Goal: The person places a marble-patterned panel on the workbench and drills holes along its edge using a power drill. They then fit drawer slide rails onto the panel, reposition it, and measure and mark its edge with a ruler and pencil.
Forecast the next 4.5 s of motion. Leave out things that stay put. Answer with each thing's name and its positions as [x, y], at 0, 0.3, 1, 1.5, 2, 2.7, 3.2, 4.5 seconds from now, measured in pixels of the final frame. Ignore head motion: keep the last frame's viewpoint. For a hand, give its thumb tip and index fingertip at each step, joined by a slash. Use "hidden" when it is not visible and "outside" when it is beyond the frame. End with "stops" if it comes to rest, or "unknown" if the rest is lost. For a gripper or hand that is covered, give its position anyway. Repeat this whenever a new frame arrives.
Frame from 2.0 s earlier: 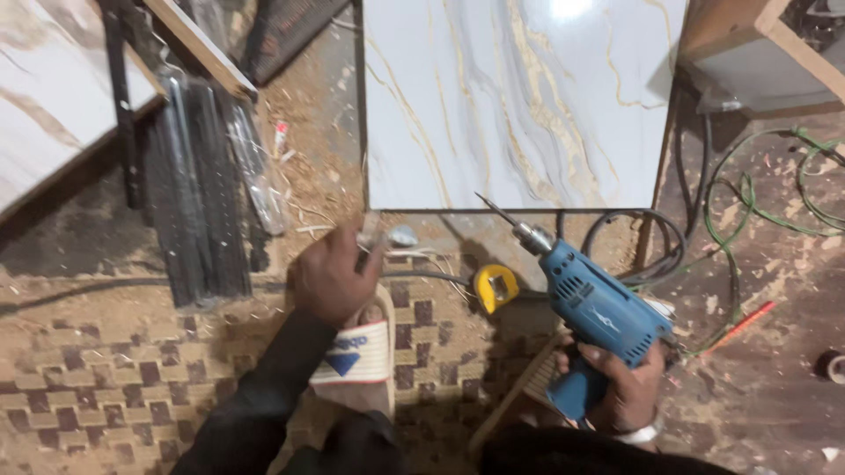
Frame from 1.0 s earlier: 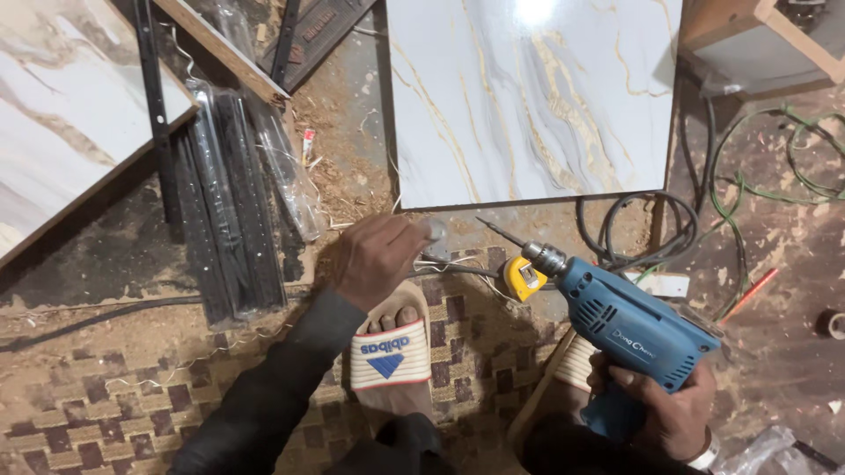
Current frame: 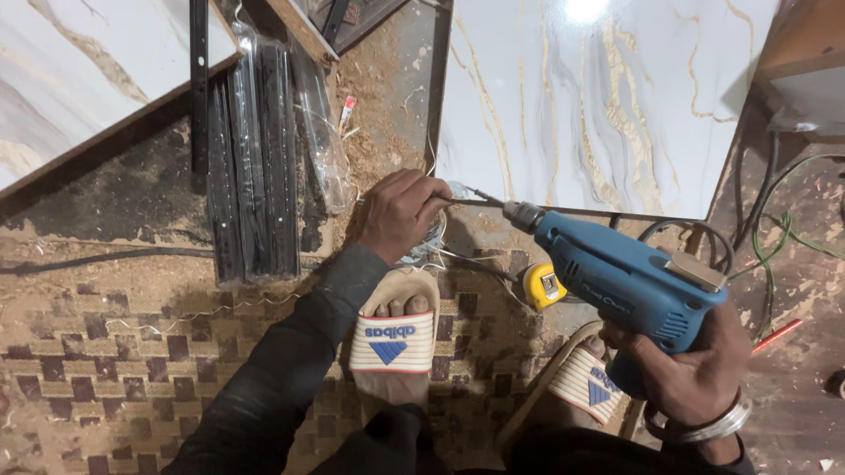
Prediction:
blue power drill: [623, 280] [624, 278] [605, 275] [604, 272] [600, 270] [578, 265] [537, 274] [528, 254]
small round metal bracket: [457, 191] [456, 190] [451, 188] [452, 185] [452, 183] [452, 183] [449, 177] [438, 166]
left hand: [447, 203]/[440, 196] [447, 202]/[440, 195] [444, 199]/[437, 190] [445, 195]/[440, 187] [444, 194]/[439, 186] [444, 194]/[441, 186] [441, 188]/[439, 181] [430, 175]/[431, 169]
right hand: [632, 329]/[664, 265] [642, 327]/[675, 257] [618, 325]/[659, 249] [617, 322]/[658, 246] [624, 321]/[663, 236] [606, 323]/[624, 230] [591, 329]/[547, 238] [593, 315]/[532, 220]

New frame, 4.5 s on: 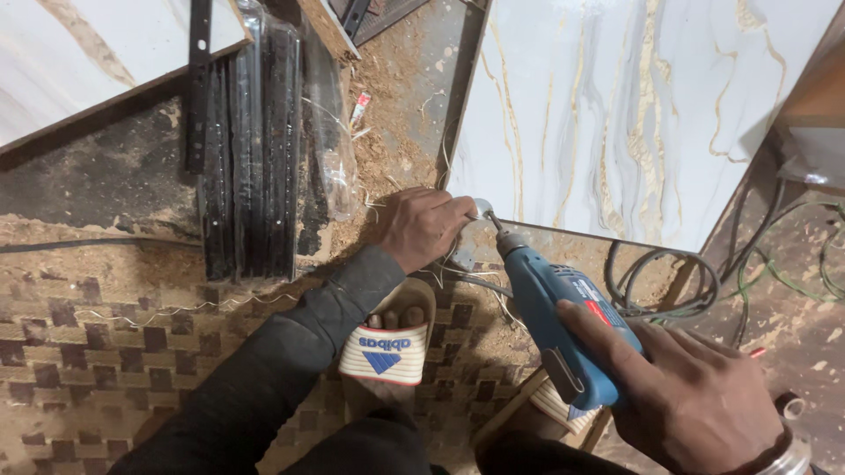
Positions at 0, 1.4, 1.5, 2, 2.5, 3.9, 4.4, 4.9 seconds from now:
blue power drill: [568, 321] [569, 335] [576, 333] [574, 358] [600, 445] [597, 431] [605, 422] [620, 414]
small round metal bracket: [481, 208] [484, 218] [486, 216] [482, 233] [478, 245] stops
left hand: [471, 214]/[474, 211] [472, 227]/[475, 220] [476, 220]/[478, 216] [472, 237]/[473, 233] [443, 292]/[452, 284] [445, 288]/[451, 292] [455, 277]/[461, 287] [472, 265]/[471, 276]
right hand: [619, 381]/[578, 297] [618, 375]/[569, 311] [607, 383]/[557, 297] [622, 388]/[563, 330] outside/[631, 417] outside/[633, 402] outside/[637, 394] [617, 467]/[660, 377]

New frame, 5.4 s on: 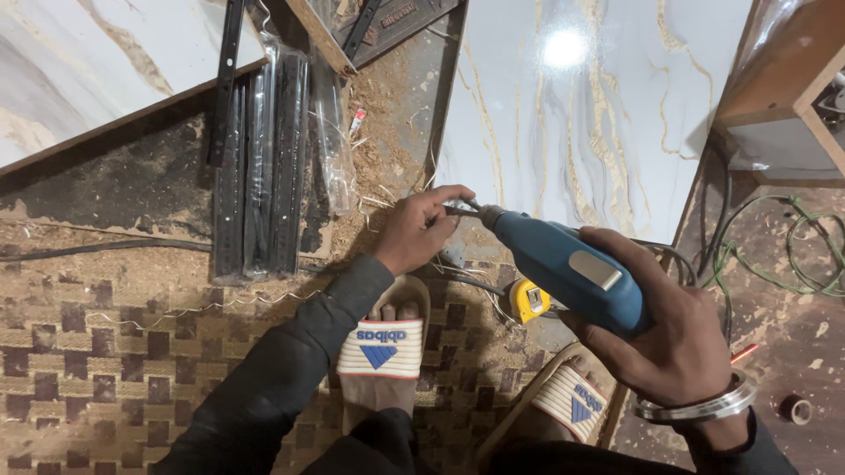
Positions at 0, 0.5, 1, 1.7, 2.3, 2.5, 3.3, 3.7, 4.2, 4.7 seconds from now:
blue power drill: [570, 270] [562, 264] [536, 285] [533, 289] [524, 288] [523, 287] [576, 379] [569, 379] [569, 312] [582, 327]
left hand: [452, 222]/[470, 196] [449, 221]/[443, 189] [445, 204]/[438, 184] [445, 198]/[438, 183] [444, 205]/[442, 195] [446, 208]/[443, 195] [450, 265]/[462, 258] [456, 269]/[469, 266] [476, 258]/[484, 252] [531, 288]/[539, 273]
right hand: [581, 323]/[593, 232] [564, 315]/[573, 218] [573, 322]/[534, 239] [564, 324]/[519, 235] [570, 299]/[517, 242] [561, 293]/[508, 245] [594, 447]/[616, 361] [589, 446]/[613, 366] [584, 332]/[600, 308] [616, 345]/[636, 342]

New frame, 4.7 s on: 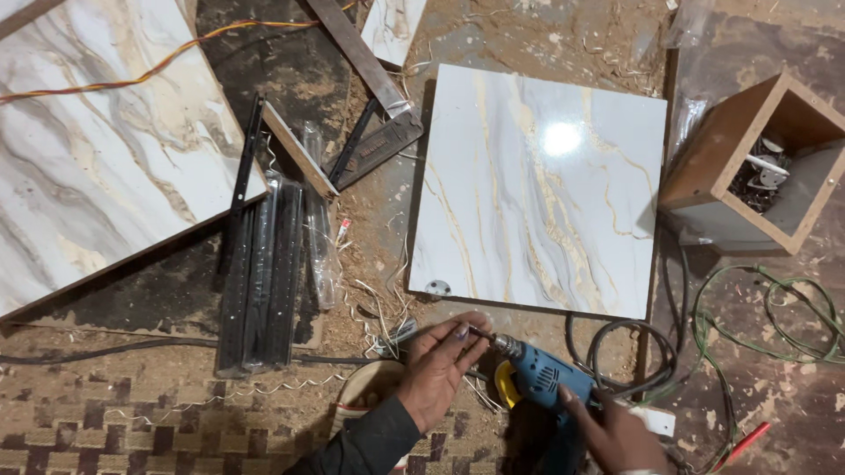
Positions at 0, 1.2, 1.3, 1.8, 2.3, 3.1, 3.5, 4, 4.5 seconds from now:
blue power drill: [552, 383] [538, 374] [538, 374] [538, 374] [538, 374] [538, 374] [538, 374] [524, 395] [541, 410]
square white marble-patterned panel: [539, 191] [541, 197] [543, 182] [654, 39] [673, 73] [439, 230] [426, 220] [431, 216] [448, 228]
left hand: [469, 336]/[478, 323] [430, 284]/[439, 297] [428, 285]/[436, 294] [351, 204]/[365, 199] [474, 287]/[495, 251] [345, 203]/[338, 204] [338, 182]/[332, 196] [339, 185]/[322, 190] [416, 346]/[412, 279]
right hand: [569, 392]/[596, 392] [496, 113]/[526, 68] [510, 80]/[537, 38] outside outside [482, 346]/[496, 361] [479, 388]/[474, 381] [524, 449]/[581, 422] outside/[600, 436]

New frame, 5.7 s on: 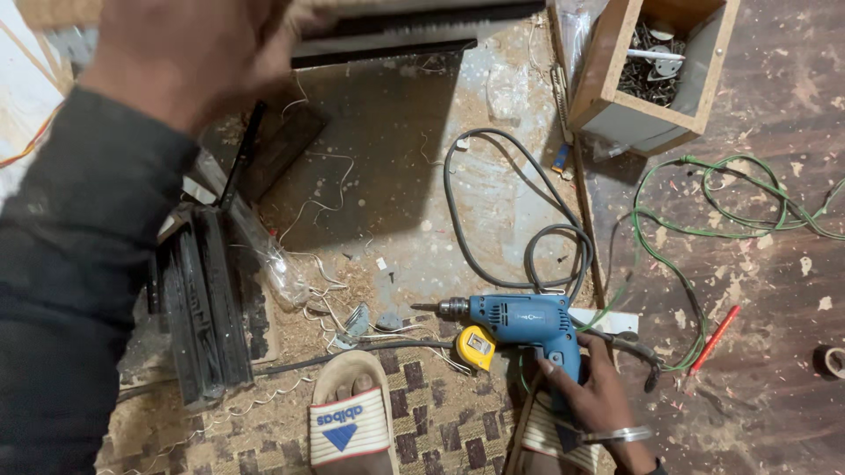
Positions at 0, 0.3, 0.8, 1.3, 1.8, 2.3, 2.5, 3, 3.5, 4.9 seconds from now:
blue power drill: [523, 319] [524, 320] [597, 371] [582, 356] [564, 361] [539, 384] [538, 382] [534, 385] [536, 382] [664, 368]
square white marble-patterned panel: [357, 20] [365, 129] [357, 163] [357, 176] stops
small round metal bracket: [388, 321] [388, 321] [388, 321] [388, 321] [388, 321] [388, 321] [388, 321] [388, 321] hidden [481, 269]
left hand: [292, 11]/[251, 22] [351, 193]/[343, 180] [348, 272]/[359, 258] [371, 308]/[369, 299] [356, 318]/[359, 303] [387, 330]/[396, 322] [386, 328]/[396, 325] [385, 323]/[397, 322] [384, 317]/[401, 317] [473, 272]/[473, 262]
right hand: [545, 361]/[573, 337] [541, 344]/[562, 327] [609, 408]/[611, 380] [587, 391]/[586, 363] [559, 397]/[567, 356] [535, 421]/[551, 370] [532, 415]/[550, 367] [538, 422]/[551, 364] [526, 415]/[543, 364] [654, 391]/[663, 367]

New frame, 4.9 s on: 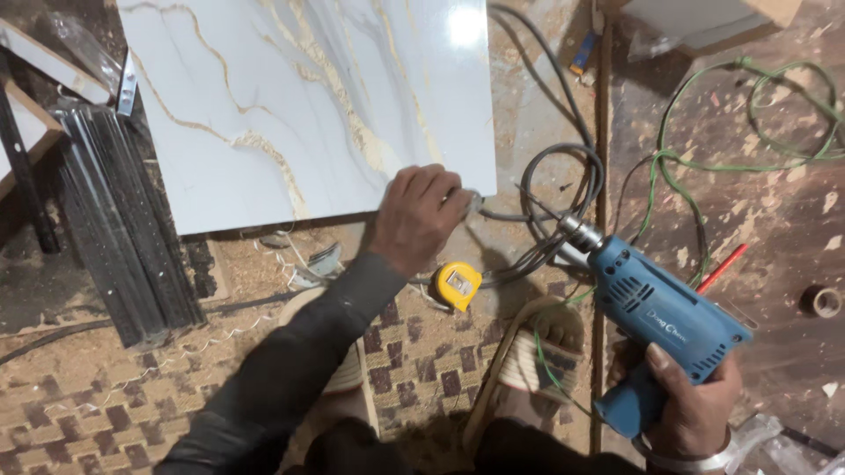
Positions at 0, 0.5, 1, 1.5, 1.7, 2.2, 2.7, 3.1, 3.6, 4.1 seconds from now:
blue power drill: [660, 314] [660, 292] [644, 273] [634, 263] [636, 262] [628, 259] [625, 252] [608, 242] [590, 239] [577, 234]
small round metal bracket: [471, 201] [468, 188] [465, 187] stops
right hand: [654, 350]/[665, 321] [649, 330]/[679, 290] [638, 313]/[683, 259] [624, 301]/[674, 239] [628, 302]/[675, 241] [632, 298]/[674, 239] [631, 299]/[674, 217] [630, 292]/[655, 189] [601, 295]/[614, 183] [598, 291]/[590, 177]

